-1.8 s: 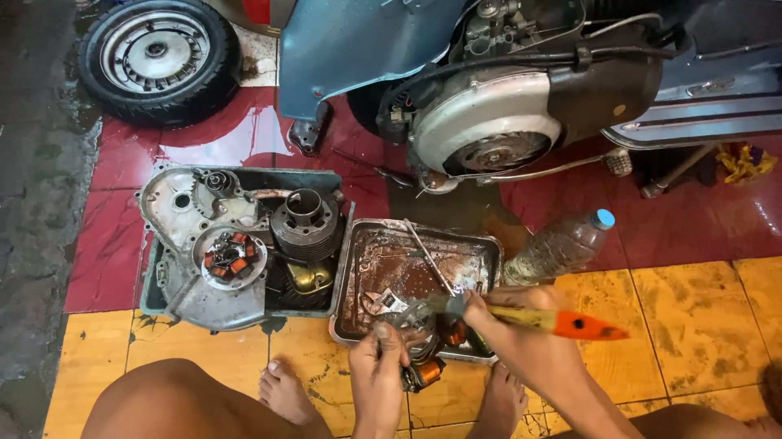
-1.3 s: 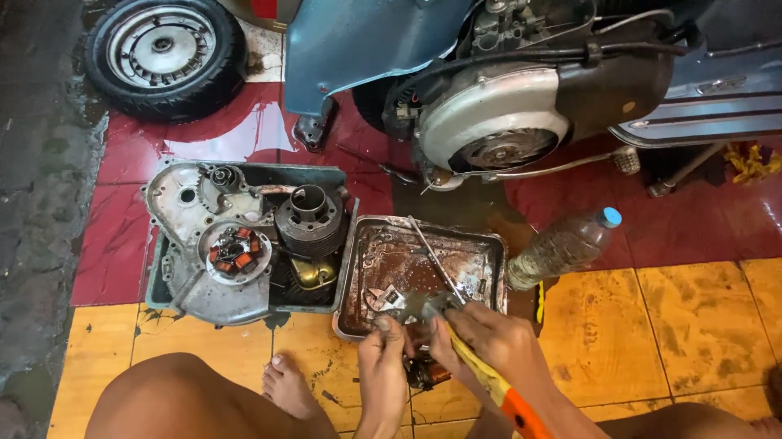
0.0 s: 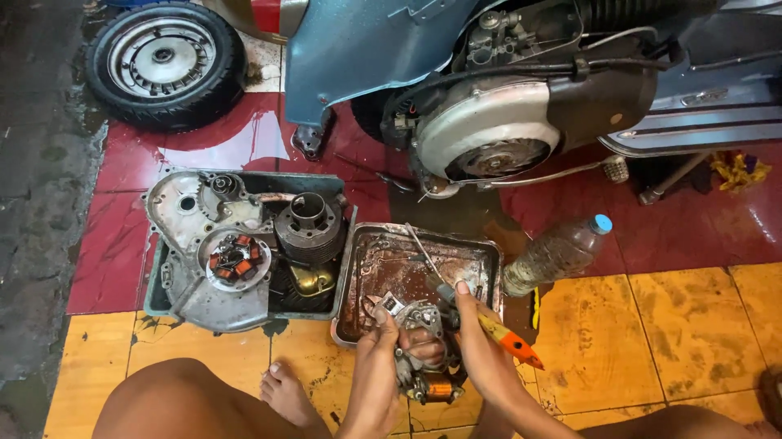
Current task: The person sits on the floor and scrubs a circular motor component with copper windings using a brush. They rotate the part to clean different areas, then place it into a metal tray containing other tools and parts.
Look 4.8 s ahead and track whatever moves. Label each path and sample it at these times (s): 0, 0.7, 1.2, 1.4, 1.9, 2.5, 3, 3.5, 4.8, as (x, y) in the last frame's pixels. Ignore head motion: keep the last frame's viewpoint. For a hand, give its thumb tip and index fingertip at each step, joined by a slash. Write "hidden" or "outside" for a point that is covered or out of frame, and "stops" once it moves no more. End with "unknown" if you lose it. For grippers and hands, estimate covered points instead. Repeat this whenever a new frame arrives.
circular stator plate with copper coils: (424, 350) (441, 319) (452, 314) (441, 326) (413, 313) (428, 340) (422, 339) (428, 344) (431, 345)
paintbrush with yellow and orange handle: (492, 329) (523, 323) (539, 331) (524, 347) (535, 331) (496, 364) (500, 352) (516, 325) (508, 319)
left hand: (379, 307)/(406, 345) (275, 372)/(273, 372) (460, 365)/(418, 334) (457, 363)/(420, 331) (405, 329)/(403, 318) (458, 360)/(442, 351) (455, 361)/(435, 360) stops
right hand: (460, 288)/(437, 304) (496, 292)/(465, 296) (516, 288)/(479, 283) (508, 299)/(471, 294) (515, 295)/(479, 293) (431, 357)/(430, 349) (434, 340)/(432, 325) (448, 316)/(448, 306) (469, 310)/(469, 313)

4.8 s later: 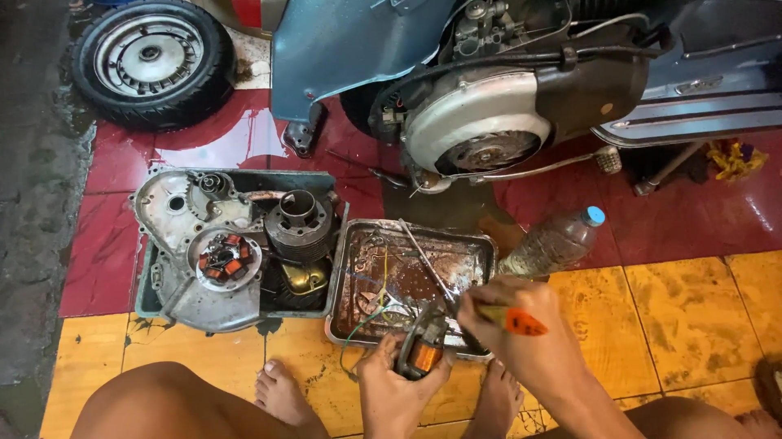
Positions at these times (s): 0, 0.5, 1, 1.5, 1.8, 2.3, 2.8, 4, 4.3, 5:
circular stator plate with copper coils: (423, 341) (423, 341) (428, 347) (437, 351) (429, 349) (427, 344) (423, 342) (420, 341) (431, 348) (430, 348)
paintbrush with yellow and orange handle: (499, 315) (508, 326) (508, 308) (525, 313) (511, 320) (500, 327) (496, 328) (515, 303) (513, 312) (504, 325)
left hand: (449, 358)/(424, 355) (448, 356)/(422, 355) (449, 357)/(424, 362) (439, 354)/(435, 347) (424, 337)/(426, 346) (421, 334)/(424, 341) (425, 333)/(422, 340) (400, 324)/(414, 327) (423, 337)/(426, 346) (421, 337)/(424, 346)
right hand: (458, 306)/(459, 309) (447, 321)/(448, 322) (449, 308)/(450, 303) (458, 317)/(453, 308) (452, 327)/(448, 317) (448, 320)/(445, 319) (442, 320)/(440, 316) (453, 298)/(449, 288) (453, 300)/(449, 295) (448, 311)/(442, 301)

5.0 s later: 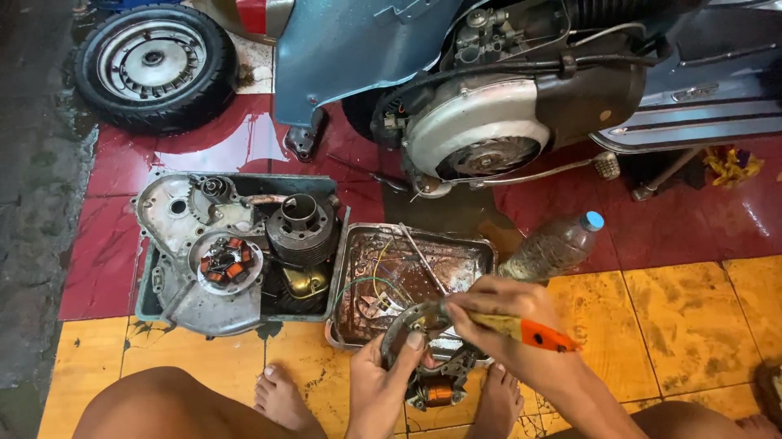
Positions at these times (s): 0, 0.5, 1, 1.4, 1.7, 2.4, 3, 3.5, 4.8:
circular stator plate with copper coils: (430, 349) (417, 333) (412, 329) (409, 330) (410, 329) (414, 336) (410, 333) (410, 330) (403, 332)
paintbrush with yellow and orange handle: (503, 326) (530, 295) (520, 315) (508, 317) (504, 316) (510, 316) (516, 296) (543, 290) (520, 307)
left hand: (421, 337)/(423, 346) (438, 348)/(421, 342) (431, 345)/(411, 340) (430, 345)/(409, 338) (430, 344)/(410, 337) (438, 348)/(414, 340) (430, 347)/(400, 336) (398, 337)/(396, 321) (365, 314)/(370, 349)
right hand: (448, 311)/(443, 302) (468, 295)/(464, 299) (452, 302)/(448, 308) (448, 299)/(441, 300) (442, 303)/(437, 304) (445, 304)/(444, 300) (461, 280)/(457, 295) (472, 273)/(467, 272) (463, 306)/(462, 294)

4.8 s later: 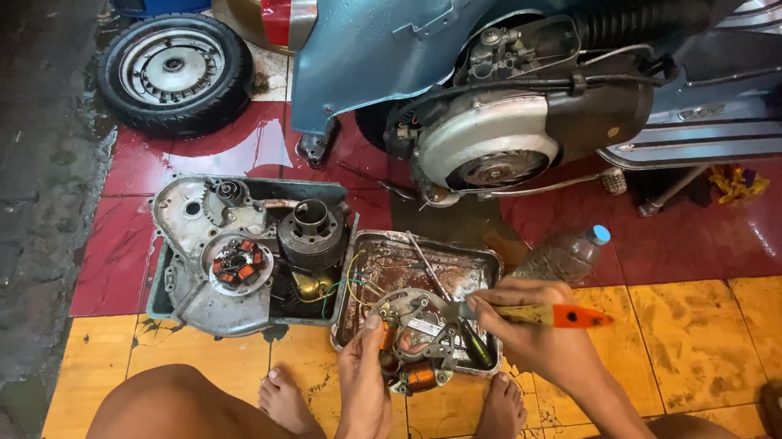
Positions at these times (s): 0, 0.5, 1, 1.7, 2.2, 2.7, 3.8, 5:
circular stator plate with copper coils: (411, 338) (414, 342) (425, 346) (402, 333) (395, 328) (374, 318) (385, 320) (387, 322)
paintbrush with yellow and orange handle: (528, 315) (524, 320) (517, 313) (527, 318) (523, 321) (483, 360) (492, 350) (502, 339)
left hand: (374, 318)/(378, 353) (377, 319)/(370, 359) (394, 324)/(406, 334) (363, 319)/(384, 315) (349, 315)/(376, 315) (327, 314)/(352, 300) (349, 322)/(361, 336) (359, 324)/(372, 314)
right hand: (472, 313)/(471, 300) (464, 304)/(458, 292) (460, 305)/(456, 301) (466, 315)/(459, 308) (463, 301)/(459, 293) (432, 340)/(425, 323) (439, 318)/(442, 313) (448, 317)/(446, 309)

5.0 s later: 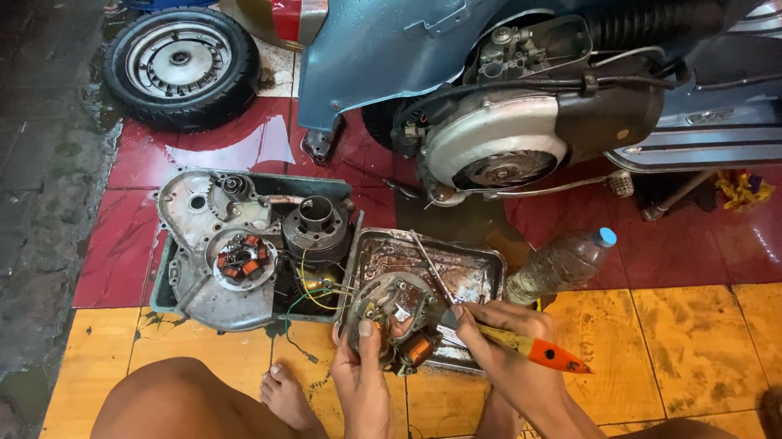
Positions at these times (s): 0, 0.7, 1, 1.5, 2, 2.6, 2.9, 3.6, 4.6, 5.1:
circular stator plate with copper coils: (393, 321) (396, 322) (395, 322) (393, 321) (412, 336) (413, 337) (414, 335) (413, 332) (402, 328) (397, 323)
paintbrush with yellow and orange handle: (511, 340) (492, 351) (490, 353) (489, 348) (510, 318) (504, 320) (497, 325) (493, 331) (527, 312) (508, 337)
left hand: (366, 323)/(379, 313) (372, 324)/(387, 326) (371, 324)/(383, 323) (365, 322)/(377, 311) (376, 321)/(377, 355) (384, 320)/(396, 328) (401, 331)/(406, 329) (417, 338)/(407, 330) (355, 314)/(377, 319) (353, 316)/(370, 304)
right hand: (457, 318)/(455, 309) (443, 324)/(440, 310) (444, 322)/(438, 309) (442, 321)/(441, 307) (459, 305)/(452, 300) (462, 311)/(460, 304) (456, 313)/(453, 312) (449, 319)/(446, 307) (471, 300)/(466, 309) (460, 324)/(450, 315)

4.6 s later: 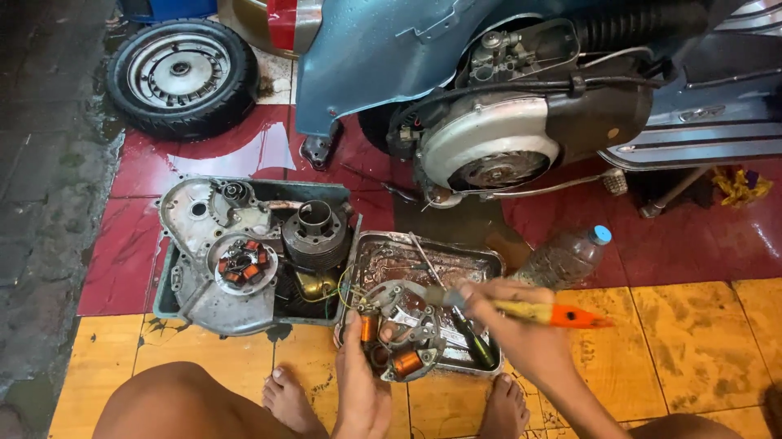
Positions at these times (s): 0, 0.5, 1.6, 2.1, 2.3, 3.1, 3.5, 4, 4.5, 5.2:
circular stator plate with copper coils: (398, 329) (394, 324) (363, 313) (367, 313) (370, 315) (417, 347) (408, 352) (405, 353) (398, 323) (402, 263)
paintbrush with yellow and orange handle: (519, 310) (501, 335) (451, 401) (487, 356) (481, 330) (505, 325) (496, 325) (472, 343) (490, 392) (478, 365)
left hand: (352, 315)/(373, 321) (350, 318)/(367, 306) (325, 319)/(345, 303) (325, 321)/(337, 312) (330, 319)/(344, 306) (400, 335)/(411, 327) (424, 352)/(411, 357) (382, 335)/(399, 328) (370, 301)/(408, 314) (369, 237)/(391, 262)
right hand: (464, 299)/(460, 309) (454, 322)/(444, 314) (407, 372)/(399, 351) (430, 334)/(424, 332) (434, 315)/(433, 324) (439, 308)/(436, 299) (429, 317)/(418, 314) (408, 335)/(403, 324) (431, 353)/(421, 334) (433, 327)/(428, 309)

